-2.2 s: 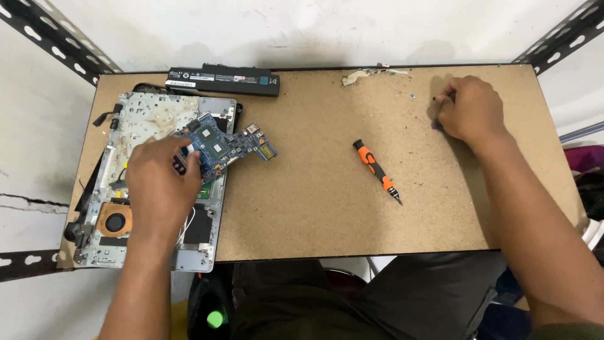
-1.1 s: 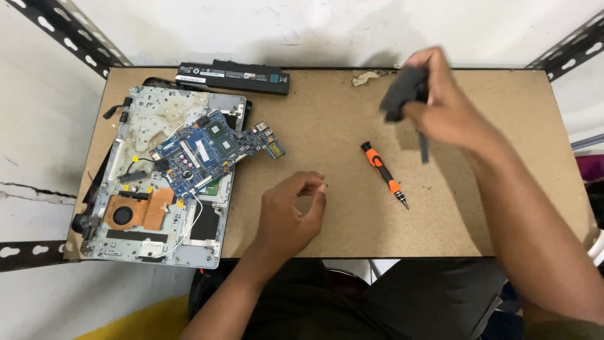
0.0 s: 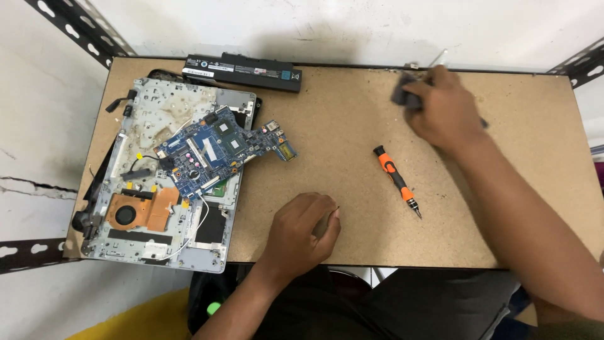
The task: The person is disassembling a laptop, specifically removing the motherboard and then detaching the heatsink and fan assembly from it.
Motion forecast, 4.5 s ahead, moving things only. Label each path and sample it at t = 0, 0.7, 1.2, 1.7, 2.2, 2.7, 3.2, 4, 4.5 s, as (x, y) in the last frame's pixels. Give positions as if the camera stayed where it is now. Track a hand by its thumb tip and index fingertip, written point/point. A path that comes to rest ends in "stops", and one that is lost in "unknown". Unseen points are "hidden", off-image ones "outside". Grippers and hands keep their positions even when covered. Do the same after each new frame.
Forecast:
orange and black screwdriver: (397, 179) (397, 179) (397, 179) (409, 181) (354, 194) (357, 194) (357, 190) (363, 191) (367, 193)
long dark gray foam pad: (444, 111) (433, 161) (451, 158) (447, 157) (431, 174) (378, 101) (463, 108) (437, 112) (461, 121)
small dark gray folded cloth: (407, 92) (413, 119) (445, 123) (450, 122) (420, 144) (368, 67) (451, 78) (423, 73) (445, 80)
scrap of whitish tape: (438, 59) (532, 86) stops
left hand: (338, 213)/(337, 210) (339, 214)/(340, 212) (375, 207)/(366, 215) (397, 194)/(424, 191) (346, 220)/(362, 208) (353, 218)/(359, 215) (353, 222)/(359, 219) (355, 224)/(367, 214) (363, 224)/(369, 218)
right hand: (413, 113)/(406, 92) (426, 142)/(418, 121) (435, 140)/(444, 118) (440, 136)/(455, 107) (422, 161)/(417, 134) (365, 78)/(365, 58) (459, 92)/(450, 72) (425, 92)/(416, 82) (455, 101)/(435, 80)

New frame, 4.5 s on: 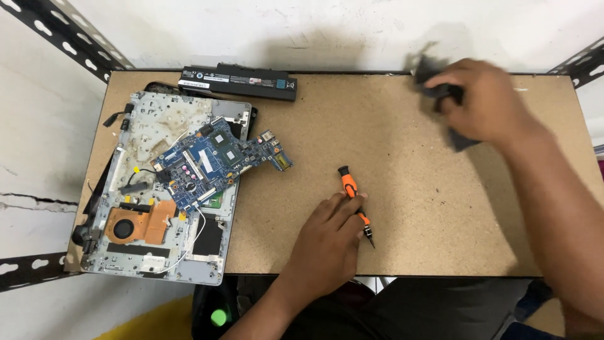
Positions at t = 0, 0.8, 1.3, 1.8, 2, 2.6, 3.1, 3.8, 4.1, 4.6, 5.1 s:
long dark gray foam pad: (456, 126) (456, 157) (505, 164) (468, 248) (496, 226) (483, 181) (516, 133) (514, 163) (559, 143) (539, 141) (500, 276)
small dark gray folded cloth: (438, 85) (448, 114) (497, 127) (454, 205) (479, 185) (462, 128) (484, 90) (487, 113) (537, 89) (534, 98) (478, 207)
right hand: (449, 106)/(428, 86) (451, 126)/(438, 104) (504, 139)/(493, 122) (450, 215)/(437, 195) (484, 196)/(467, 180) (451, 137)/(447, 118) (490, 101)/(478, 82) (490, 125)/(480, 105) (528, 93)/(532, 80) (533, 107)/(529, 88) (472, 216)/(466, 193)

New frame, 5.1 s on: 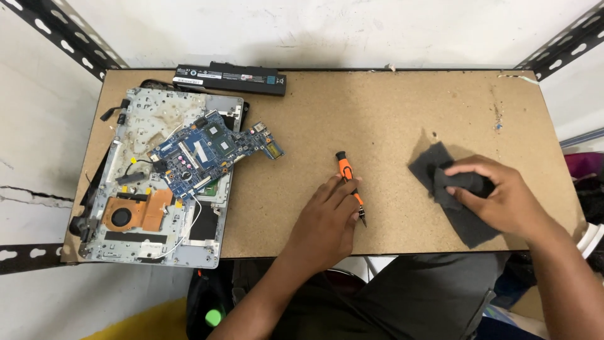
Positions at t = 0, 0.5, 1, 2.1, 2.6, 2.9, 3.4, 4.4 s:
orange and black screwdriver: (351, 186) (351, 186) (356, 185) (468, 149) stops
long dark gray foam pad: (462, 210) (529, 154) (511, 147) (498, 157) (494, 153) stops
small dark gray folded cloth: (457, 186) (534, 132) (521, 121) (518, 118) (515, 120) (479, 121) (327, 123) hidden
left hand: (353, 213)/(359, 205) (355, 213)/(359, 206) (357, 211)/(363, 202) (465, 163)/(468, 164) (473, 162)/(463, 160) (384, 172)/(380, 150) (117, 242)/(98, 269) (109, 258)/(108, 262)
right hand: (452, 194)/(445, 173) (536, 134)/(531, 125) (519, 129)/(509, 115) (520, 112)/(530, 104) (520, 110)/(536, 107) (481, 125)/(504, 108) (327, 137)/(311, 125) (235, 108)/(237, 120)

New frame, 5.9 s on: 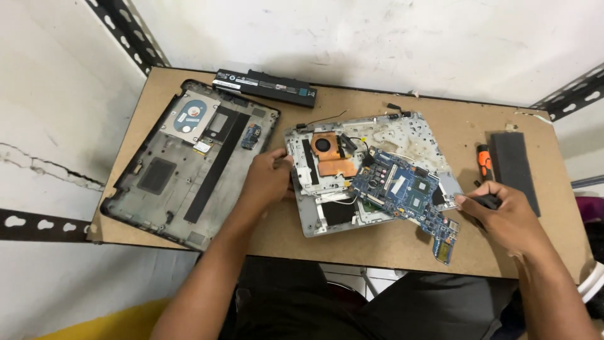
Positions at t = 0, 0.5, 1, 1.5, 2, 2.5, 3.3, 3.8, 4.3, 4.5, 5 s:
blue laptop motherboard: (405, 190) (408, 190) (405, 190) (405, 190) (408, 187) (410, 185) (250, 185) (202, 185) (205, 186) stops
small dark gray folded cloth: (485, 202) (486, 206) (483, 210) (476, 222) (429, 232) (445, 227) (303, 202) (287, 200) (271, 198) (362, 179) (443, 166)
silver laptop chassis with copper fan: (370, 172) (378, 167) stops
left hand: (291, 159)/(302, 156) (314, 146)/(299, 137) (328, 165)/(294, 138) (346, 179)/(329, 146) (385, 196)/(380, 167) (385, 185)/(373, 166) (198, 209)/(189, 193) (162, 213)/(153, 206) (180, 221)/(164, 209) (192, 222)/(174, 207) (329, 199)/(334, 189)
right hand: (456, 199)/(469, 207) (459, 203)/(467, 211) (454, 208)/(467, 221) (445, 227)/(461, 219) (411, 236)/(430, 222) (420, 235)/(444, 219) (287, 222)/(300, 203) (235, 212)/(244, 193) (249, 210)/(270, 201) (335, 177)/(357, 189) (424, 169)/(422, 157)

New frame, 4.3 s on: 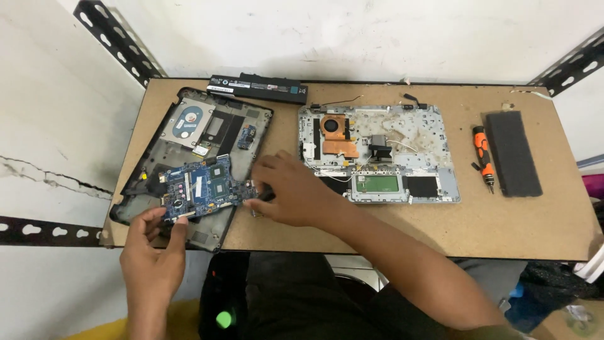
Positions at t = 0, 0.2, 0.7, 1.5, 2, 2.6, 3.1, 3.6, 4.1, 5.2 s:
orange and black screwdriver: (484, 158) (484, 158) (484, 158) (484, 158) (484, 158) (484, 158) (484, 158) (484, 158) (484, 158) (513, 171)
small dark gray folded cloth: (265, 193) (352, 168) (437, 151) (418, 121) (418, 103) (491, 112) (471, 121) (471, 120) (476, 131) (484, 136)
left hand: (181, 221)/(166, 210) (191, 220)/(174, 207) (322, 190)/(326, 180) (349, 177)/(346, 177) (340, 167)/(339, 171) (351, 174)/(344, 176) (401, 159)/(395, 145) (400, 173)/(401, 162) (373, 168)/(390, 159) (381, 167)/(391, 149)
right hand: (245, 206)/(265, 196) (325, 168)/(347, 178) (417, 155)/(415, 143) (397, 120)/(396, 117) (389, 105)/(390, 83) (503, 77)/(493, 94) (467, 121)/(477, 106) (472, 109)/(482, 100) (484, 153)/(497, 160) (512, 170)/(521, 147)

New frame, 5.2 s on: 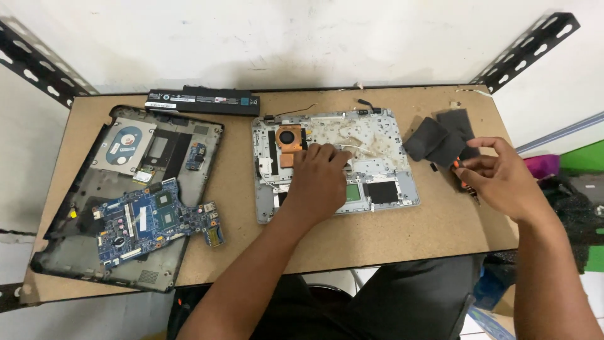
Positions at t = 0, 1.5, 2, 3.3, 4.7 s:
orange and black screwdriver: (463, 176) (490, 128) (396, 125) (408, 130) (377, 141)
left hand: (340, 176)/(349, 156) (337, 173)/(351, 152) (334, 169)/(346, 154) (341, 165)/(349, 151) (357, 161)/(358, 142)
right hand: (463, 169)/(469, 146) (487, 130)/(501, 113) (397, 124)/(400, 114) (408, 130)/(414, 120) (364, 140)/(364, 137)

